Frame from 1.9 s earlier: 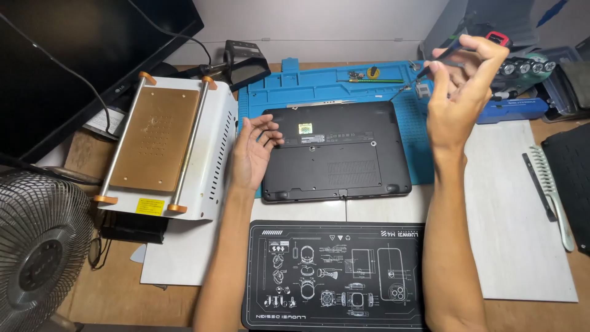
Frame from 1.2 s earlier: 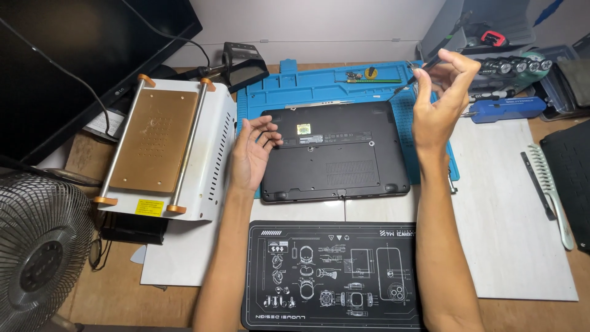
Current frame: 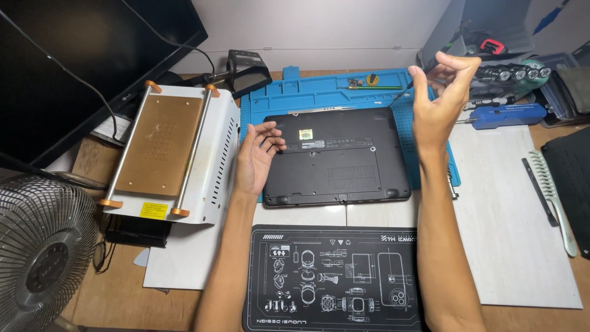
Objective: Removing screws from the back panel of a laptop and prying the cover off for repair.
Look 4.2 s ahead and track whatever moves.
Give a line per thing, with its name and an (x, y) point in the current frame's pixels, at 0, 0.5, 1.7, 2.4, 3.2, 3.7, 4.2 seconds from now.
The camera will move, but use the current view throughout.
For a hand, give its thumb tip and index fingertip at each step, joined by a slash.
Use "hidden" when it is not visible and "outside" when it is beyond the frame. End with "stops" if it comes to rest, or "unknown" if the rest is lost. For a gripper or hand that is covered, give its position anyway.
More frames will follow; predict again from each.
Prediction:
black precision screwdriver with blue cap: (417, 80) (416, 77) (413, 75) (414, 74) (420, 64) (385, 80) (316, 157)
right hand: (415, 66)/(439, 61) (411, 63)/(437, 55) (419, 53)/(442, 45) (432, 58)/(444, 42) (445, 48)/(461, 31) (401, 60)/(426, 43) (310, 156)/(312, 140)

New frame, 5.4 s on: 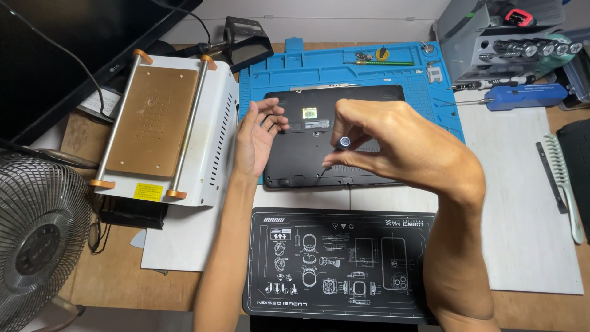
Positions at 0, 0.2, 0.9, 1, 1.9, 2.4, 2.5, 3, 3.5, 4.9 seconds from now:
black precision screwdriver with blue cap: (335, 156) (333, 156) (356, 159) (355, 159) (358, 169) (354, 168) (351, 169) (351, 175) (354, 168) (388, 65)
right hand: (327, 167)/(348, 146) (326, 168)/(346, 148) (348, 168)/(371, 149) (346, 169)/(370, 150) (367, 170)/(354, 153) (371, 168)/(349, 160) (357, 158)/(355, 158) (343, 161)/(356, 152) (380, 160)/(359, 157) (400, 57)/(400, 51)

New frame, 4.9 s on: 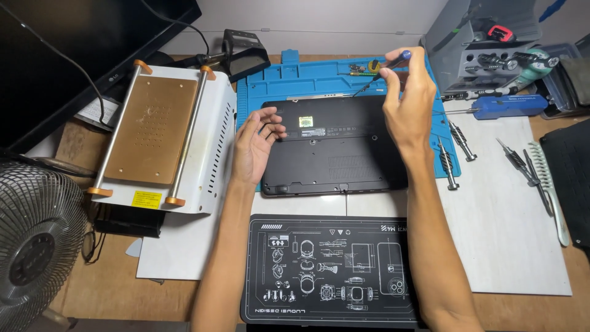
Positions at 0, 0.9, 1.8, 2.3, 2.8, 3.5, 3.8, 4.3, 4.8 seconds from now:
black precision screwdriver with blue cap: (379, 76) (367, 57) (303, 70) (294, 68) (286, 78) (279, 83) stops
left hand: (257, 115)/(275, 111) (255, 114)/(273, 110) (256, 116)/(274, 112) (256, 116)/(274, 113) (278, 121)/(278, 115) stops
right hand: (390, 68)/(390, 62) (373, 48)/(375, 42) (300, 59)/(308, 59) (298, 61)/(290, 50) (279, 67)/(299, 67) (270, 76)/(290, 71) stops

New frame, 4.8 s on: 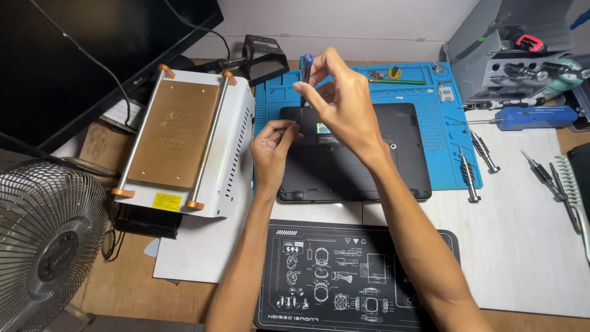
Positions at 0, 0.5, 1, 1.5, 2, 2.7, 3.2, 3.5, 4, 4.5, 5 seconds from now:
black precision screwdriver with blue cap: (303, 90) (319, 74) (320, 75) (341, 61) (324, 75) (327, 76) (327, 74) (324, 75) stops
left hand: (295, 126)/(296, 125) (291, 124)/(291, 124) (290, 125)/(292, 125) (289, 123)/(287, 109) (290, 124)/(296, 117) (334, 161)/(334, 160) (325, 154)/(326, 158) (302, 133)/(305, 137) (304, 133)/(299, 131) (303, 133)/(299, 132) (315, 144)/(317, 145)
right hand: (295, 84)/(312, 78) (320, 58)/(336, 53) (323, 59)/(339, 57) (353, 49)/(364, 23) (333, 64)/(339, 44) (323, 61)/(339, 46) (326, 58)/(338, 43) (322, 60)/(334, 46) (327, 61)/(331, 41) (317, 60)/(330, 42) (321, 61)/(331, 44)

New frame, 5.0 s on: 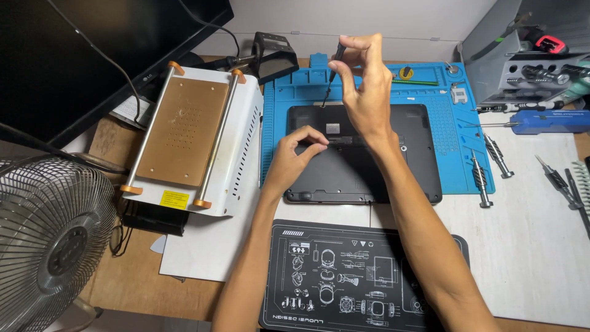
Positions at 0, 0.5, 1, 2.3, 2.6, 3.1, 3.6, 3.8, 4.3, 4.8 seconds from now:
black precision screwdriver with blue cap: (333, 75) (307, 80) (305, 82) (331, 73) (332, 74) (337, 70) (484, 125) (501, 182) (507, 191) (491, 191)
left hand: (324, 145)/(326, 146) (334, 153)/(337, 155) (325, 143)/(328, 144) (300, 129)/(292, 118) (302, 130)/(294, 117) (286, 123)/(283, 104) (292, 121)/(302, 117) (295, 122)/(304, 119) stops
right hand: (333, 60)/(344, 44) (309, 76)/(318, 61) (305, 77)/(316, 60) (343, 49)/(365, 26) (338, 53)/(368, 26) (352, 46)/outside (511, 112)/(561, 100) (524, 179)/(562, 180) (491, 182)/(553, 190) (502, 187)/(536, 189)

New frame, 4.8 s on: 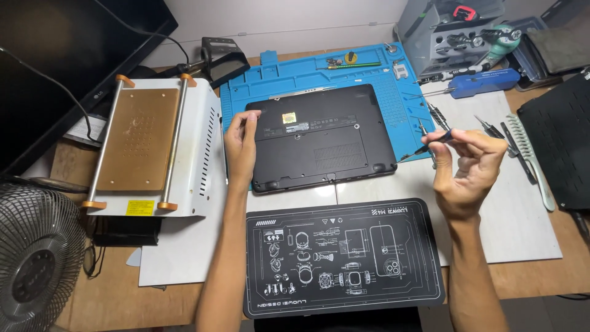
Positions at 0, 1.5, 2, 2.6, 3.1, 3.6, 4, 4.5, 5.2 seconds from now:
black precision screwdriver with blue cap: (427, 148) (429, 145) (455, 84) (456, 78) (444, 76) (480, 61) (486, 60) (495, 57) (488, 60)
left hand: (252, 115)/(261, 114) (363, 133)/(364, 124) (398, 134)/(403, 122) (401, 120)/(403, 119) (391, 111)/(389, 116) (343, 91)/(345, 101) (366, 97)/(363, 106) (370, 101)/(378, 97) (369, 101)/(380, 100)
right hand: (436, 143)/(461, 139) (430, 151)/(433, 145) (473, 56)/(473, 54) (466, 54)/(476, 53) (450, 57)/(465, 55) (520, 26)/(529, 28) (544, 23)/(543, 24) (564, 27)/(558, 21) (536, 31)/(529, 30)

